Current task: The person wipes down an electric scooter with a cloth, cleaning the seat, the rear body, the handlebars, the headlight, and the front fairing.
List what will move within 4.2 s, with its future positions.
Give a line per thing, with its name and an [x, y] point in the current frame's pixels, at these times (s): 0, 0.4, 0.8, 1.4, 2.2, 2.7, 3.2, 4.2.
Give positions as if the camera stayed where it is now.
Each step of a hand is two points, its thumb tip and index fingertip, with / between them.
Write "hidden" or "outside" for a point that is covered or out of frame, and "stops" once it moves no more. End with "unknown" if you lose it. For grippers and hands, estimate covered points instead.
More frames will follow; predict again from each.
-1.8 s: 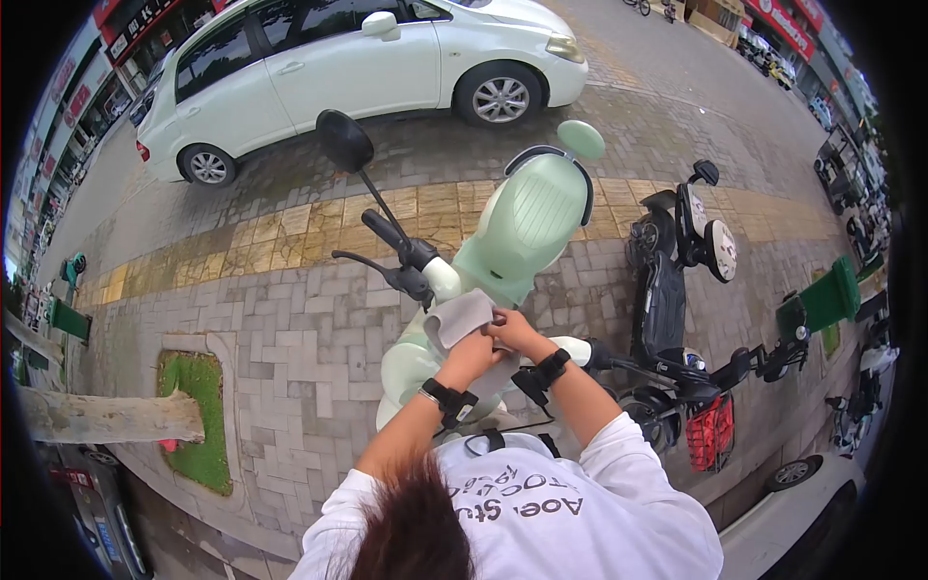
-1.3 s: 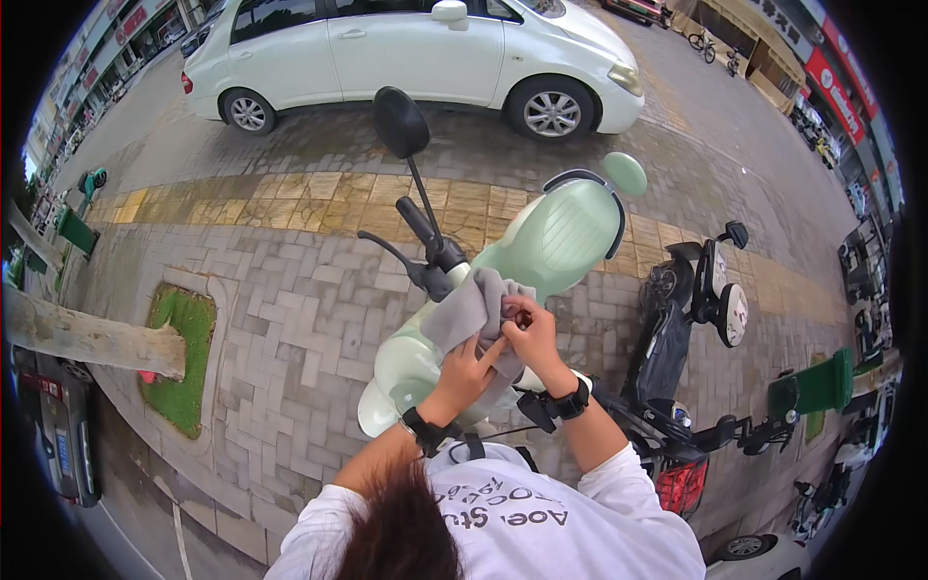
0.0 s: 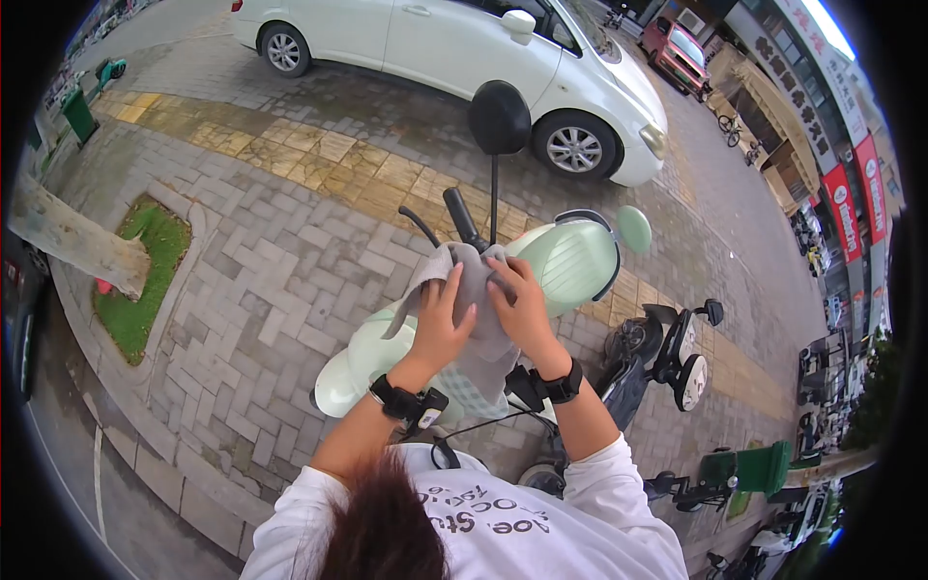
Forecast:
gray cleaning cloth: [470, 297] [455, 291] [455, 332] [453, 349] [438, 415] [433, 340] [459, 373] [392, 362]
left hand: [467, 306]/[459, 267] [467, 328]/[456, 292] [447, 341]/[440, 305] [438, 363]/[445, 353] [416, 400]/[429, 365] [420, 342]/[425, 335] [441, 368]/[444, 359] [357, 358]/[366, 344]
right hand: [497, 290]/[493, 265] [480, 319]/[478, 296] [477, 354]/[471, 333] [470, 371]/[464, 352] [464, 448]/[470, 407] [446, 390]/[453, 371] [476, 411]/[478, 401] [397, 401]/[403, 379]

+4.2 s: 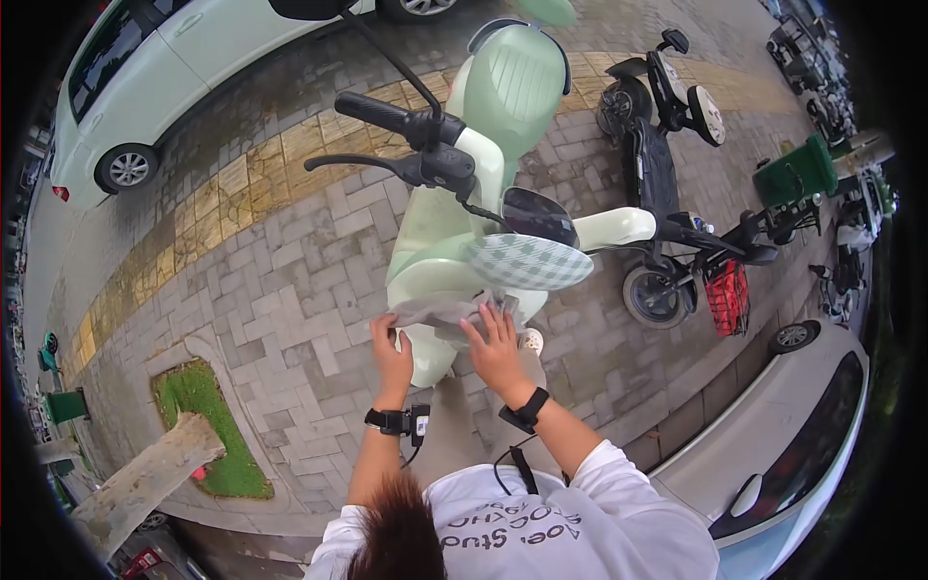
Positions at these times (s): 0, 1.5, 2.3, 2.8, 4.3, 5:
gray cleaning cloth: [441, 310] [466, 294] [516, 291] [496, 316] [471, 310] [468, 376]
left hand: [408, 335]/[403, 316] [451, 321]/[448, 294] [503, 318]/[501, 289] [506, 349]/[522, 324] [479, 349]/[481, 323] [447, 394]/[449, 391]
right hand: [478, 341]/[465, 318] [489, 315]/[498, 290] [519, 312]/[528, 289] [505, 331]/[519, 314] [482, 342]/[491, 318] [487, 401]/[478, 390]

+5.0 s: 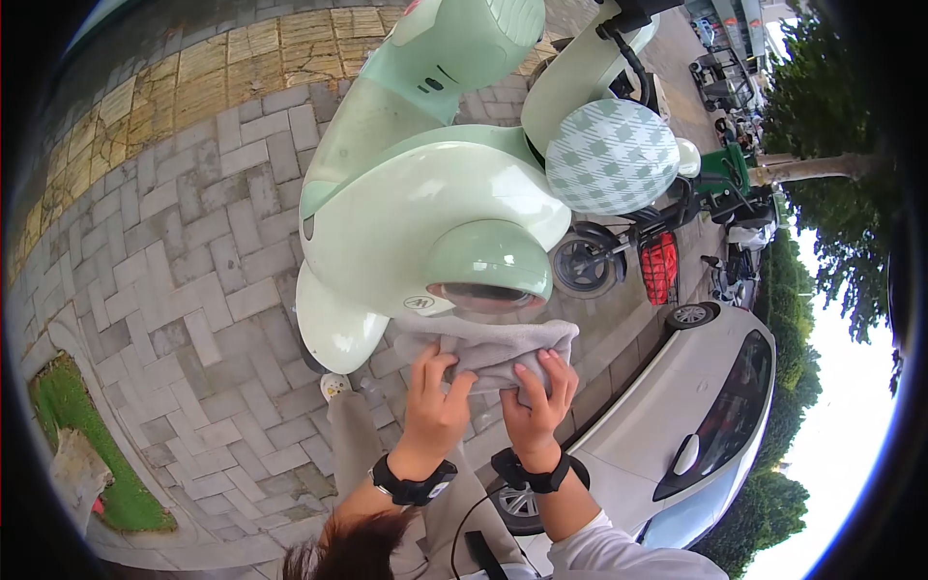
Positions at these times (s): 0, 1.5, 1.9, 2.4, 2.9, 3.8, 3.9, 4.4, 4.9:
gray cleaning cloth: [489, 348] [482, 290] [478, 307] [486, 356] [482, 292] [470, 257] [459, 238] [502, 325] [547, 292]
left hand: [455, 382]/[465, 376] [484, 314]/[489, 295] [473, 318]/[466, 306] [469, 378]/[474, 371] [458, 306]/[448, 291] [451, 261]/[449, 235] [428, 275]/[419, 248] [508, 357]/[493, 332] [536, 348]/[537, 315]
right hand: [516, 383]/[513, 368] [506, 319]/[507, 305] [493, 327]/[489, 317] [527, 369]/[520, 368] [491, 321]/[485, 315] [497, 267]/[488, 232] [473, 284]/[460, 255] [528, 328]/[527, 321] [577, 278]/[576, 253]

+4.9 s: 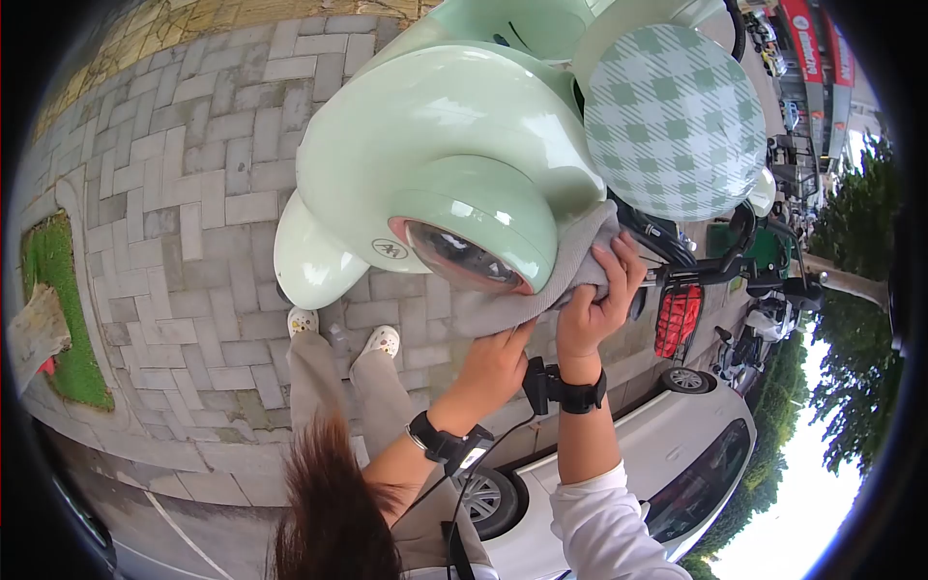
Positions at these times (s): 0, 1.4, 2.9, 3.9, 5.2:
gray cleaning cloth: [548, 287] [556, 229] [399, 326] [335, 242] [464, 249]
left hand: [513, 352]/[528, 312] [487, 262]/[503, 257] [359, 315]/[367, 312] [278, 201]/[289, 206] [381, 196]/[391, 212]
right hand: [592, 281]/[600, 248] [565, 270]/[583, 245] [399, 359]/[415, 335] [366, 291]/[388, 271] [483, 279]/[516, 271]

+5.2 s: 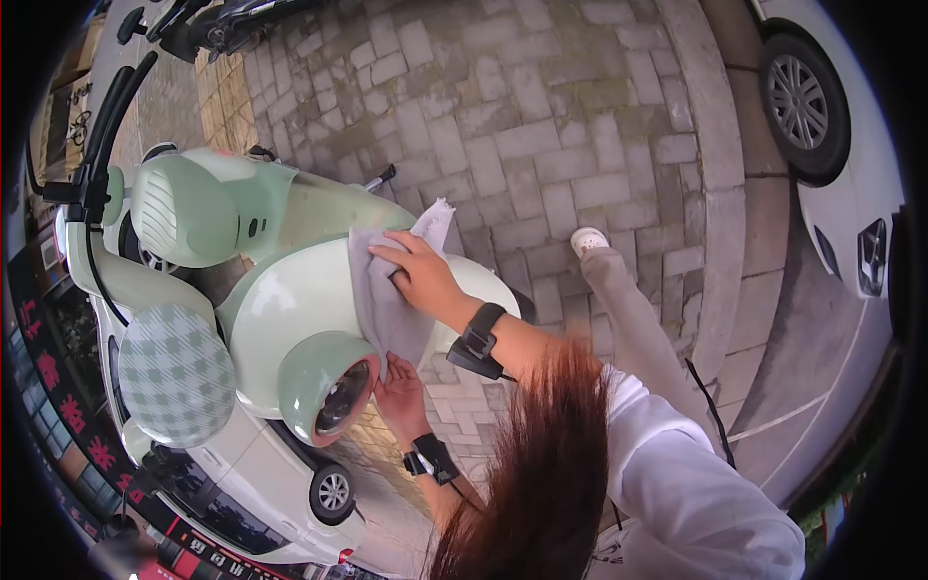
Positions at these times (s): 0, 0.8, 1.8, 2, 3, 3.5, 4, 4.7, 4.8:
gray cleaning cloth: [389, 290] [330, 416] [434, 339] [451, 334] [464, 319] [482, 314] [468, 318] [495, 349] [503, 346]
left hand: [369, 377]/[381, 357] [280, 441]/[286, 422] [432, 355]/[423, 340] [456, 349]/[455, 329] [467, 348]/[450, 331] [471, 336]/[458, 317] [478, 345]/[469, 326] [479, 361]/[479, 345] [487, 360]/[487, 344]
right hand: [405, 271]/[382, 242] [380, 423]/[355, 415] [458, 320]/[444, 314] [471, 309]/[459, 300] [461, 299]/[453, 278] [505, 319]/[506, 300] [454, 338]/[454, 310] [497, 365]/[488, 359] [509, 359]/[499, 354]

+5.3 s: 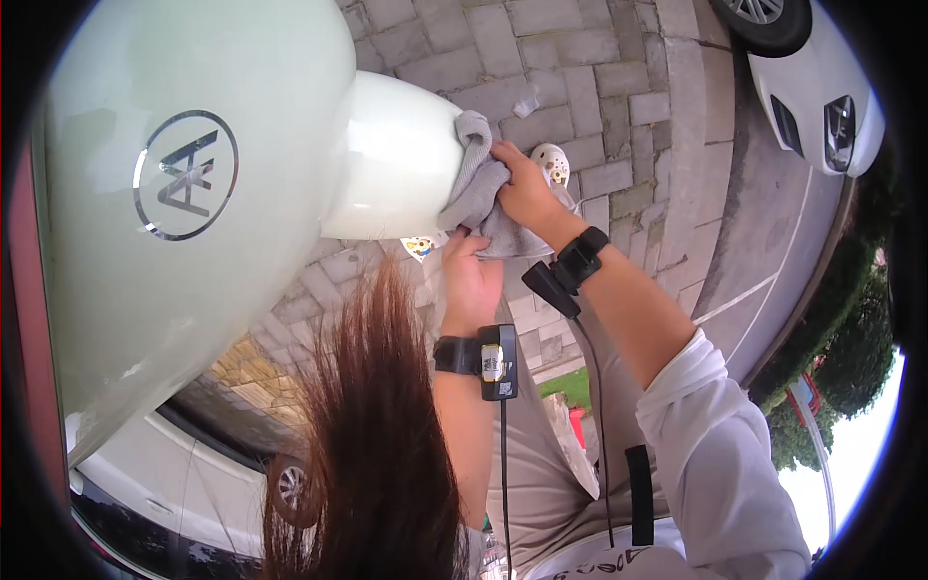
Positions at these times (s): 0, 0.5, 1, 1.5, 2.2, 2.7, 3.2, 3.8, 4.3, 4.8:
gray cleaning cloth: [478, 188] [480, 179] [494, 230] [487, 177] [487, 196] [489, 184] [456, 246] [417, 148] [449, 236] [400, 319]
left hand: [484, 235]/[477, 201] [486, 231]/[473, 204] [476, 271]/[465, 232] [503, 243]/[495, 200] [496, 249]/[489, 221] [507, 230]/[500, 204] [466, 274]/[430, 235] [385, 237]/[357, 198] [386, 308]/[349, 280] [371, 341]/[370, 308]
right hand: [502, 179]/[482, 144] [490, 150]/[476, 140] [517, 227]/[498, 199] [496, 171]/[480, 128] [502, 202]/[487, 153] [503, 177]/[480, 147] [484, 286]/[477, 237] [382, 169]/[366, 123] [413, 282]/[406, 273] [433, 354]/[404, 336]

